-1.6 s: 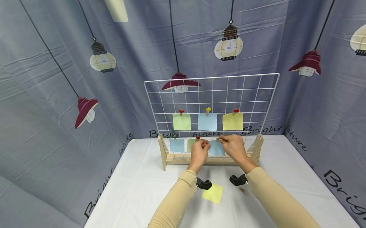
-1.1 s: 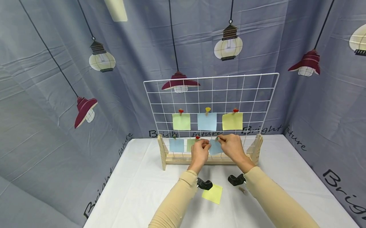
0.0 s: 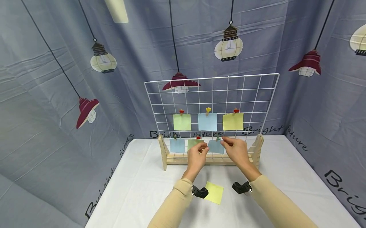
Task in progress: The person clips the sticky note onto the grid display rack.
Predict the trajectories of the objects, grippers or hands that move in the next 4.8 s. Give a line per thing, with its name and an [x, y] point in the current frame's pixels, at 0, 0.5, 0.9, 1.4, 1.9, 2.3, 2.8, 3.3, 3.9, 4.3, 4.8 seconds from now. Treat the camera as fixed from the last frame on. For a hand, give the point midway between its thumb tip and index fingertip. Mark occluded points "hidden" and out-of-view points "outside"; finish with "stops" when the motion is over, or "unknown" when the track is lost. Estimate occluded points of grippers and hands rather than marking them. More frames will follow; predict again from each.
left hand: [213, 146] [213, 148] [212, 148] [210, 152] [207, 158] [201, 166] [207, 172] [211, 176] [214, 184] stops
right hand: [226, 140] [230, 145] [231, 150] [238, 155] [245, 163] [251, 169] [253, 172] [255, 178] [253, 177] [253, 178] [252, 181]

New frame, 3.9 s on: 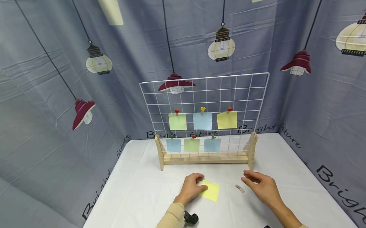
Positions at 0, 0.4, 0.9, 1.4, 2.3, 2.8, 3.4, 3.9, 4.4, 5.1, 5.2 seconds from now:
yellow sticky note: [210, 191] [210, 191] [210, 191] [208, 188] [206, 184] [207, 184] [208, 185] [209, 184] [210, 182] stops
small wooden clip with pale decoration: [240, 188] [240, 188] [240, 188] [240, 188] [240, 188] [240, 187] [239, 188] [241, 187] [241, 179] [239, 170] [239, 170]
left hand: [211, 182] [210, 185] [210, 184] [208, 180] [205, 177] [206, 177] [207, 178] [207, 178] [209, 175] [210, 173] [211, 172]
right hand: [247, 174] [248, 175] [247, 178] [247, 180] [248, 187] [246, 189] [246, 191] [248, 187] [247, 179] [245, 168] [245, 168]

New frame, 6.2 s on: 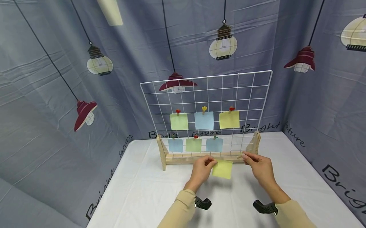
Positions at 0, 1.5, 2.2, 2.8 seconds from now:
yellow sticky note: [222, 169] [234, 150] [237, 147] [238, 147]
small wooden clip with pale decoration: [241, 156] [242, 139] stops
left hand: [221, 162] [233, 143] [235, 140] [236, 140]
right hand: [248, 154] [250, 138] [250, 135] [248, 135]

